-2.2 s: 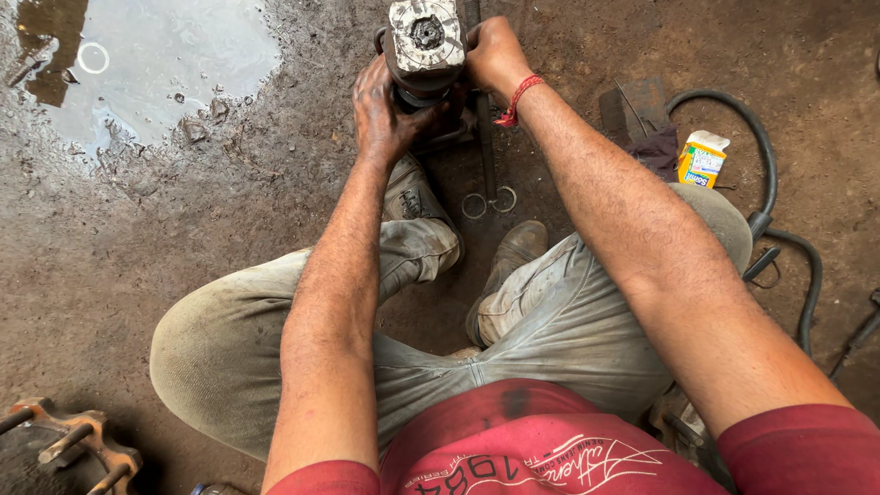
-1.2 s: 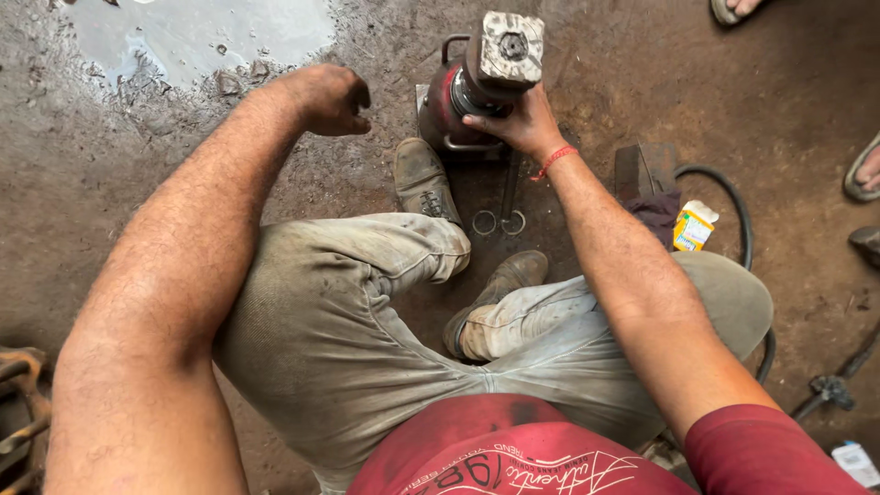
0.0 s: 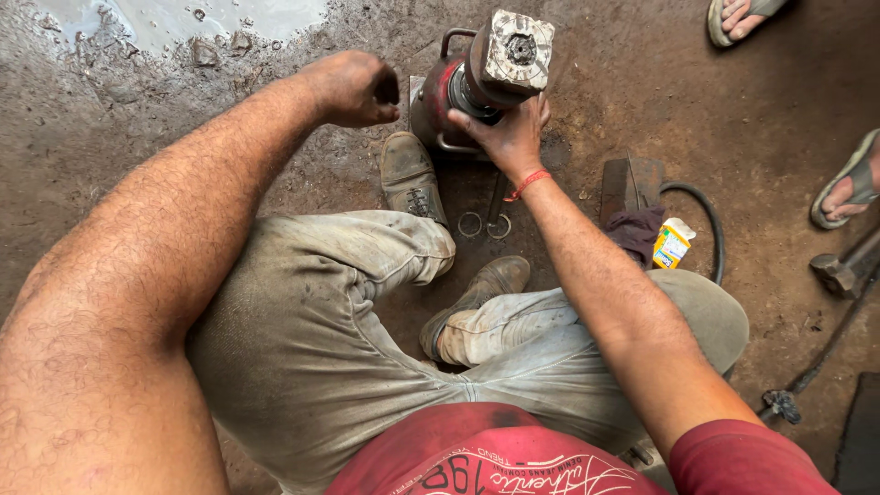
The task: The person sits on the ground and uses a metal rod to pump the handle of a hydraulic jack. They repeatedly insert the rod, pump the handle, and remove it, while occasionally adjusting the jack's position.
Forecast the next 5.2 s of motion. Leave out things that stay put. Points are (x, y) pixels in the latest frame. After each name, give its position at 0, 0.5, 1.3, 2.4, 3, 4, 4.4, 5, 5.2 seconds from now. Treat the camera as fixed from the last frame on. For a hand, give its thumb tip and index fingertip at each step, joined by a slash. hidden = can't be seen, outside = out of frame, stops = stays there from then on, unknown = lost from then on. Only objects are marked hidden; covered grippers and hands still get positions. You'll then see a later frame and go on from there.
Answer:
red hydraulic bottle jack: (467, 92) (473, 95) (475, 95) (478, 95) (478, 94) (466, 95) (479, 87) (494, 100) (504, 102)
left hand: (398, 117)/(389, 104) (396, 125)/(383, 110) (397, 122)/(384, 108) (404, 115)/(391, 104) (402, 113)/(394, 102) (412, 105)/(400, 106) (417, 99)/(402, 97) (454, 123)/(442, 49) (511, 123)/(456, 49)
right hand: (453, 120)/(493, 78) (465, 118)/(490, 80) (470, 120)/(497, 81) (468, 120)/(486, 83) (461, 120)/(488, 79) (450, 118)/(476, 92) (456, 113)/(487, 74) (543, 104)/(540, 66) (547, 97)/(548, 65)

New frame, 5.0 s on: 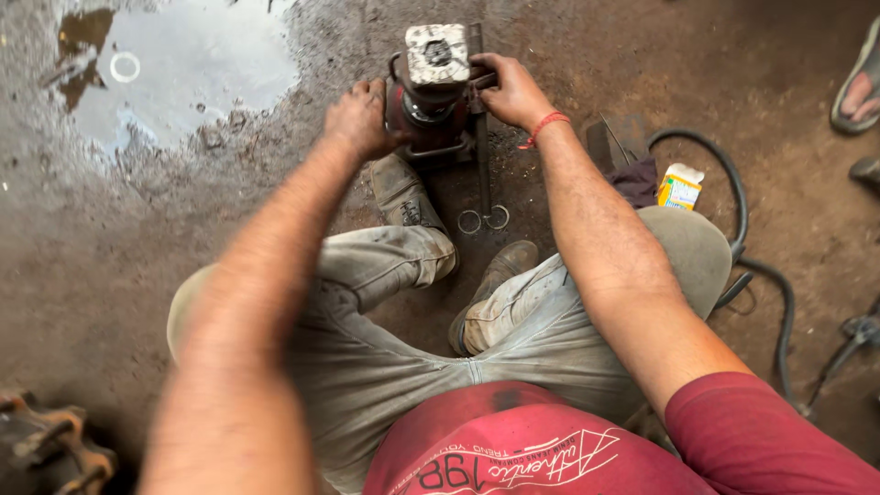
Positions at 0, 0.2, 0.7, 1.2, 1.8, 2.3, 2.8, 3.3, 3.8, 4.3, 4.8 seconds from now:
metal rod: (481, 131) (481, 131) (481, 131) (481, 131) (481, 131) (481, 131) (481, 131) (459, 147) (475, 136) (479, 130) (462, 137)
red hydraulic bottle jack: (433, 106) (439, 105) (436, 107) (432, 112) (435, 108) (444, 108) (433, 126) (419, 138) (428, 131) stops
left hand: (409, 138)/(377, 81) (458, 119)/(387, 76) (463, 113)/(396, 86) (456, 120)/(406, 87) (457, 124)/(411, 87) (444, 144)/(387, 84) (374, 41)/(343, 20) (477, 68)/(446, 58) (497, 56)/(455, 72) (491, 38)/(451, 60) (498, 50)/(453, 68)
right hand: (485, 91)/(470, 59) (487, 84)/(477, 56) (471, 74)/(461, 53) (451, 81)/(447, 78) (464, 97)/(462, 91) (530, 27)/(526, 15) (489, 118)/(482, 113) (465, 220)/(480, 196) (477, 196)/(484, 214) (476, 202)/(484, 220) (459, 223)/(472, 219)

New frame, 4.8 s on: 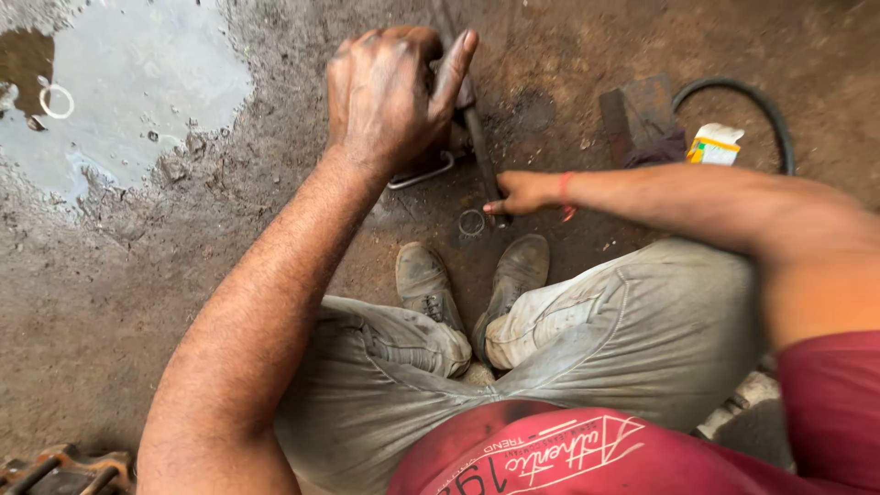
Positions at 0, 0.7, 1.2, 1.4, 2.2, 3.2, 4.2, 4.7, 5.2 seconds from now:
metal rod: (470, 113) (474, 125) (475, 131) (482, 109) (475, 134) (489, 126) (470, 122) (480, 123) (484, 117)
red hydraulic bottle jack: (419, 131) (429, 129) (435, 133) (442, 125) (432, 133) (430, 131) (436, 132) (437, 123) (430, 124)
left hand: (474, 49)/(427, 76) (475, 46)/(433, 71) (483, 49)/(446, 60) (493, 39)/(451, 53) (477, 50)/(441, 70) (482, 49)/(441, 61) (495, 48)/(448, 77) (484, 38)/(442, 75) (484, 41)/(439, 74)
right hand: (482, 212)/(497, 200) (502, 218)/(512, 225) (501, 213)/(507, 226) (505, 207)/(513, 225) (505, 218)/(510, 236) (499, 211)/(501, 233) (485, 213)/(497, 216) (501, 220)/(502, 236) (498, 205)/(505, 232)

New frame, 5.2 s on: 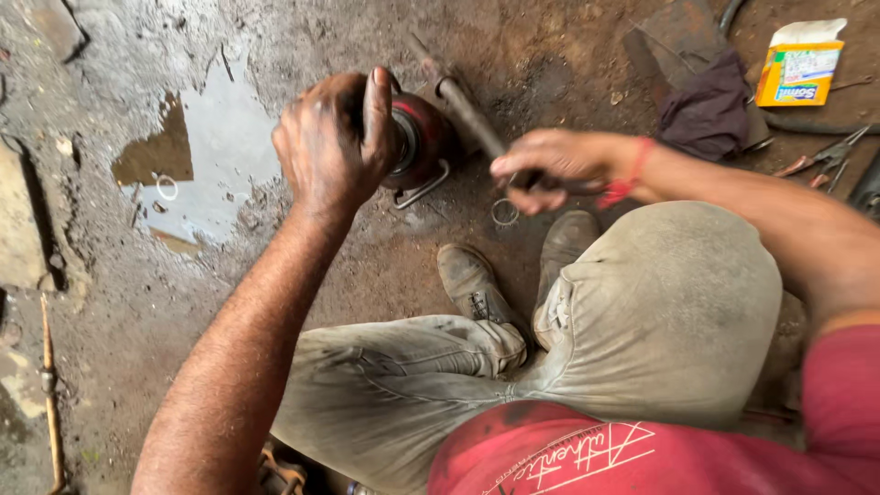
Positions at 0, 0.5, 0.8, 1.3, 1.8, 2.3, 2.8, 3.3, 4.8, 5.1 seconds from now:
left hand: (384, 80)/(371, 113) (386, 80)/(370, 122) (384, 77)/(368, 119) (379, 83)/(373, 98) (378, 88)/(371, 110) (380, 82)/(373, 103) (384, 76)/(372, 89) unknown
right hand: (505, 197)/(522, 221) (500, 210)/(517, 226) (497, 203)/(523, 218) (493, 211)/(510, 215) (503, 204)/(517, 209) (506, 193)/(524, 215) (500, 195)/(516, 202) (477, 191)/(496, 174) (513, 198)/(527, 202) (522, 200)/(536, 214)

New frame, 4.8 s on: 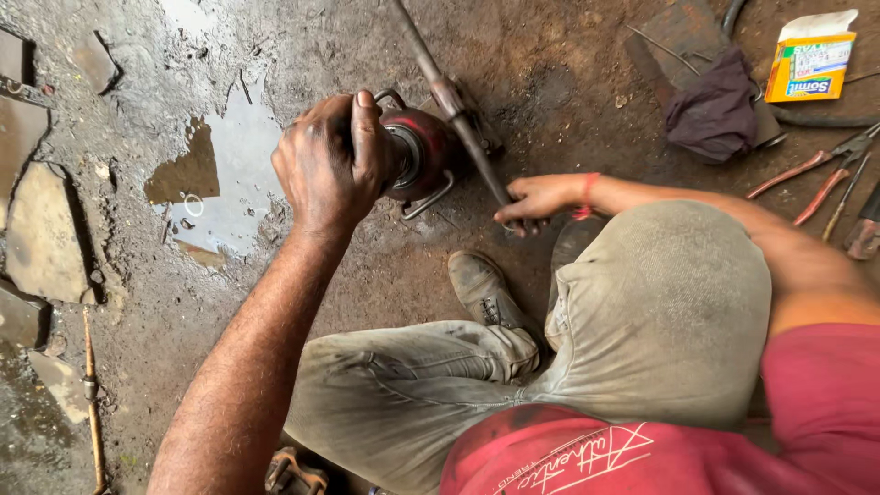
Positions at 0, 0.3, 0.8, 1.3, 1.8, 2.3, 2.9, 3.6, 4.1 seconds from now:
metal rod: (457, 113) (474, 124) (477, 122) (471, 124) (462, 118) (461, 115) (534, 148) (578, 166) (553, 214)
red hydraulic bottle jack: (411, 153) (415, 152) (413, 152) (411, 159) (411, 161) (368, 198) (376, 151) stops
left hand: (365, 96)/(365, 126) (365, 96)/(366, 124) (365, 96)/(366, 127) (368, 100)/(368, 126) (363, 101)/(366, 137) (241, 126)/(270, 96) (406, 189)/(375, 180) (494, 194)/(484, 173) (496, 231)/(496, 207)
right hand: (508, 206)/(523, 210) (516, 208)/(531, 222) (514, 200)/(530, 220) (518, 205)/(539, 221) (514, 204)/(533, 220) (500, 201)/(502, 197) (632, 218)/(636, 210) (684, 227)/(687, 221) (699, 103)/(712, 87)

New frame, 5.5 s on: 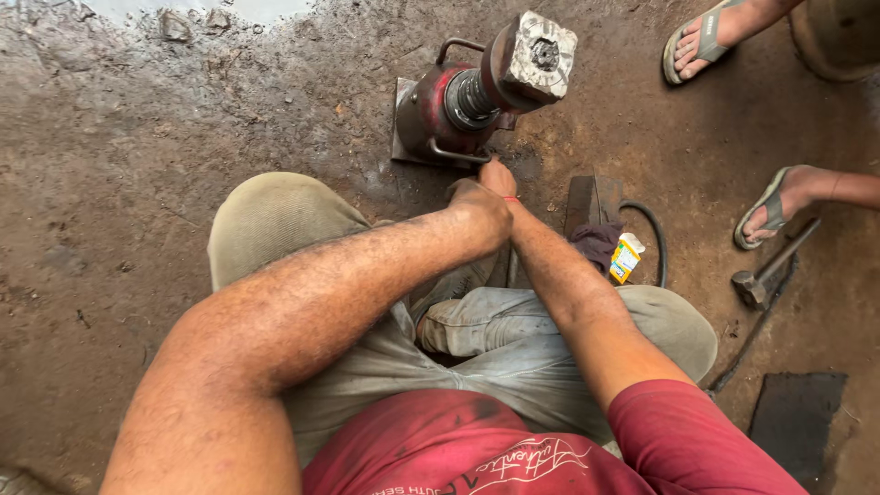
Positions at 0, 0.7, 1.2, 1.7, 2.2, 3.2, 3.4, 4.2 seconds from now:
left hand: (480, 243)/(486, 226) (477, 243)/(479, 229) (473, 248)/(478, 234) (470, 251)/(472, 241) (479, 254)/(476, 247) (478, 255)/(484, 237) stops
right hand: (473, 181)/(479, 170) (476, 174)/(485, 160) (477, 175)/(487, 160) (475, 174)/(487, 158) (494, 166)/(497, 149) (497, 156)/(499, 156) (491, 160)/(501, 159) (520, 163)/(522, 162)

